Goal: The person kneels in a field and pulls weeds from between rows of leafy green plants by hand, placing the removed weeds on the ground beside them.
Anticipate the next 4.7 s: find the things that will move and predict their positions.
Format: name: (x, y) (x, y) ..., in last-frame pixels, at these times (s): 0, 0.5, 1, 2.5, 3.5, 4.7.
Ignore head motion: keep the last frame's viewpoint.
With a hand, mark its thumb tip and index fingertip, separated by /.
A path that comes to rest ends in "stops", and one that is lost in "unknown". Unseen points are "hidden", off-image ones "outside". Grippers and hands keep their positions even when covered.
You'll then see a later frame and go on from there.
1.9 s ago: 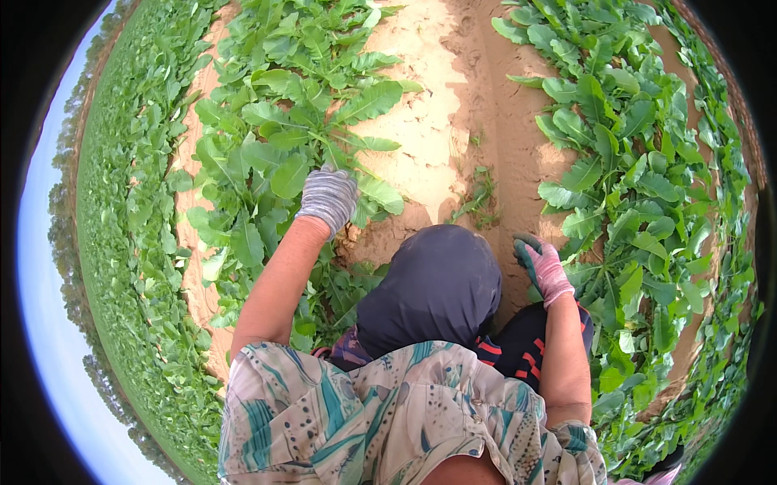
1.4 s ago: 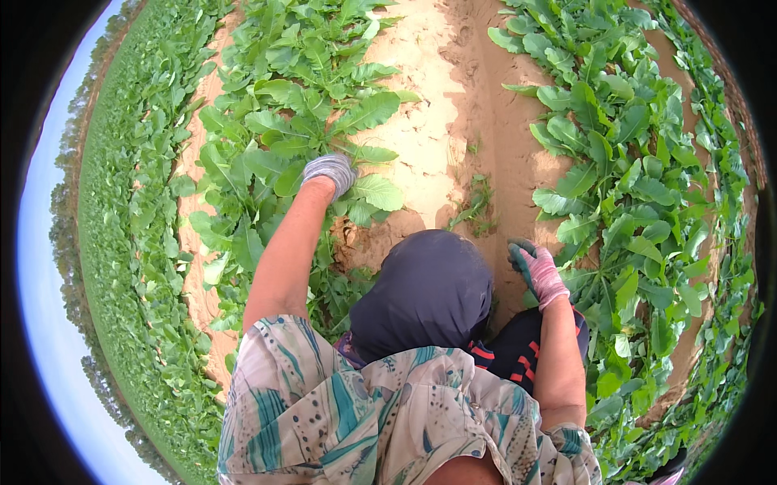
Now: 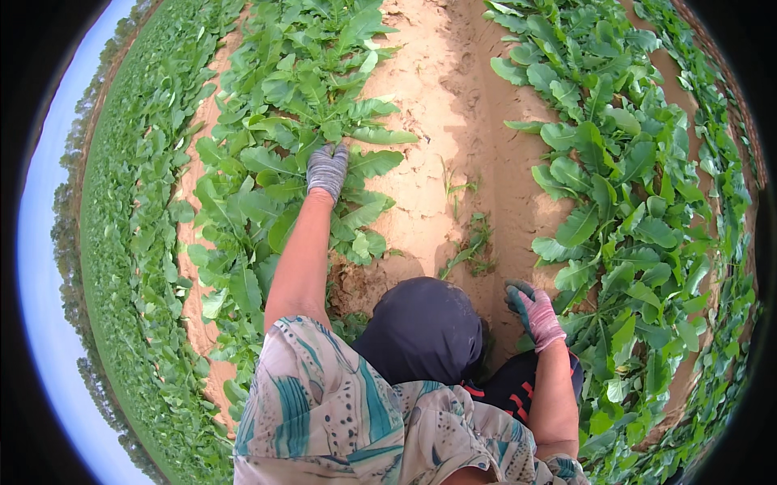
thin weed with long pale root: hidden hidden hidden hidden (326, 110) (482, 176)
left hand: (347, 144)/(341, 150) (344, 139)/(331, 132) (353, 130)/(342, 128) (321, 107)/(314, 103) (333, 112)/(326, 111) (313, 150)/(307, 140)
right hand: (512, 292)/(507, 283) (512, 292)/(507, 283) (511, 291)/(507, 284) (524, 285)/(518, 283) (528, 281)/(521, 281) (540, 275)/(530, 275)

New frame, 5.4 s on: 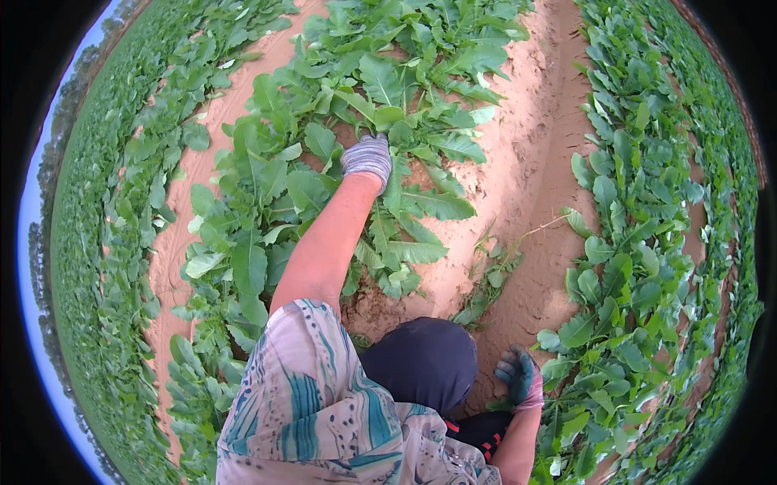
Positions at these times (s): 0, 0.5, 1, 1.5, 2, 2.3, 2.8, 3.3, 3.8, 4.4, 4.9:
small bunch of green weeds: hidden (356, 124) (351, 134) (343, 158) (321, 125) (309, 139) (515, 252) hidden hidden hidden hidden
left hand: (379, 148)/(378, 139) (370, 146)/(369, 144) (359, 144)/(355, 136) (351, 165)/(343, 162) (317, 133)/(314, 127) (312, 148)/(305, 140) (537, 260)/(560, 247) (571, 280)/(567, 270) (540, 310)/(542, 298) (580, 321)/(582, 315) (521, 307)/(524, 293)
right hand: (525, 353)/(513, 348) (524, 352)/(511, 347) (525, 353)/(513, 348) (522, 352)/(509, 348) (517, 351)/(503, 346) (510, 346)/(497, 343) (493, 344)/(488, 338) (503, 346)/(496, 335) (499, 345)/(491, 336) (500, 342)/(492, 334) (500, 338)/(494, 329)

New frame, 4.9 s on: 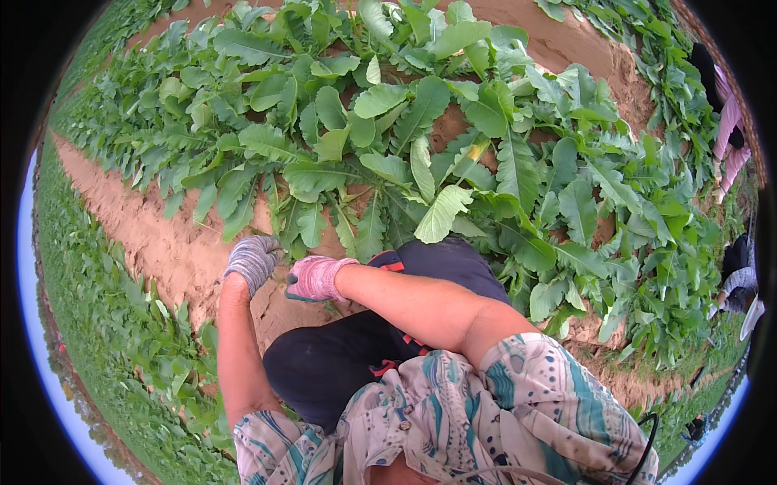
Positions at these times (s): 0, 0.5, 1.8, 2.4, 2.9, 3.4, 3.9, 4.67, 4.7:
left hand: (279, 255)/(273, 246) (259, 315)/(239, 305) (266, 322)/(248, 315) stops
right hand: (291, 293)/(297, 286) (268, 264)/(264, 252) (239, 114)/(244, 99) (249, 182)/(238, 168) (273, 138)/(279, 120) (264, 131)/(273, 118) (248, 131)/(246, 112) (259, 103)/(281, 98) (256, 104)/(276, 96)

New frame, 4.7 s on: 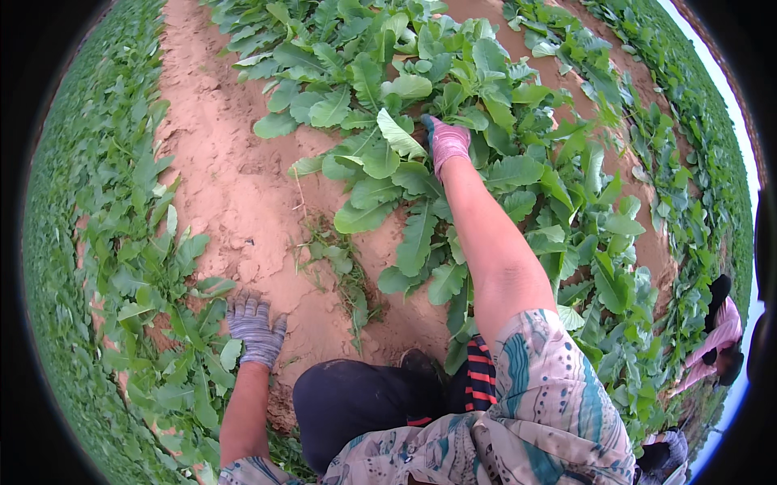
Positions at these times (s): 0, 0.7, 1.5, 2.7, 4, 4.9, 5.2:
broad-leaved green seedling: (437, 107) (377, 123) (375, 197) stops
left hand: (282, 319)/(265, 302) (282, 320)/(264, 302) (281, 321)/(263, 303) (287, 319)/(269, 302) (286, 316)/(268, 300) (303, 336)/(286, 319) (308, 329)/(293, 314)
right hand: (432, 117)/(445, 124) (389, 157)/(398, 149) (453, 106)/(460, 107) (326, 151)/(313, 134) (361, 128)/(354, 120) (332, 145)/(324, 106) (343, 137)/(325, 102)

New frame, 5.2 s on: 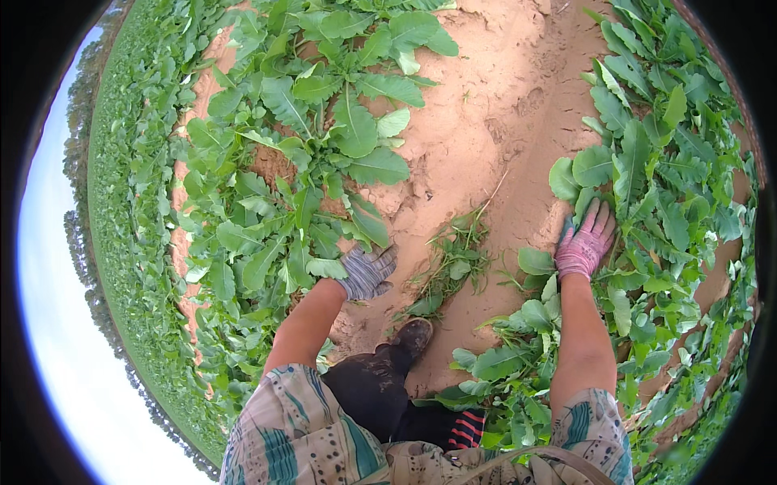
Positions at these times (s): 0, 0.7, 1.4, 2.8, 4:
left hand: (388, 284)/(390, 258) (349, 181)/(349, 169) (301, 151)/(299, 143) (314, 104)/(307, 108) (298, 68)/(295, 68)

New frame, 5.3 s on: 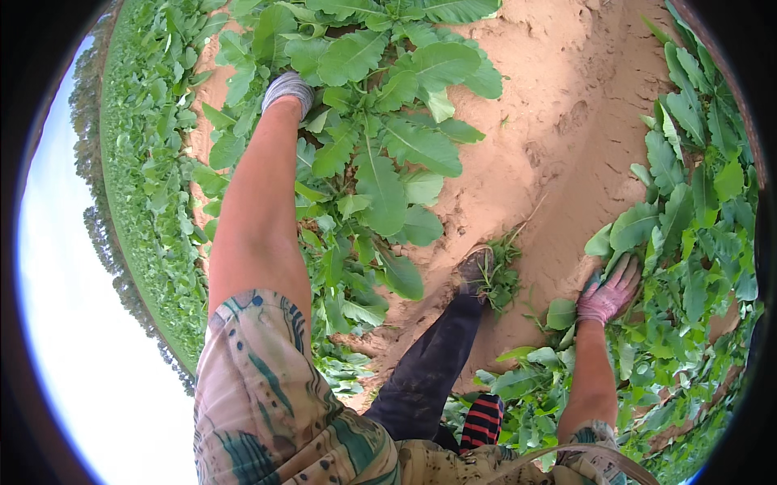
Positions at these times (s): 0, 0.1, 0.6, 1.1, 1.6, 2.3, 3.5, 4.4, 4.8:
slender weed sprig with dark leaf: hidden hidden hidden hidden hidden (343, 97) (565, 158) stops
left hand: (304, 83)/(299, 81) (302, 88)/(294, 87) (336, 89)/(333, 82) (357, 80)/(350, 77) (394, 159)/(399, 151) (346, 94)/(333, 89) (424, 30)/(419, 15) outside/(382, 8) (399, 18)/(386, 14)
right hand: (596, 270)/(630, 252) (596, 269)/(629, 252) (596, 272)/(629, 252) (595, 271)/(628, 253) (594, 274)/(627, 252) (594, 272)/(627, 252) (588, 276)/(621, 257) (578, 284)/(614, 260) (578, 283)/(613, 258)

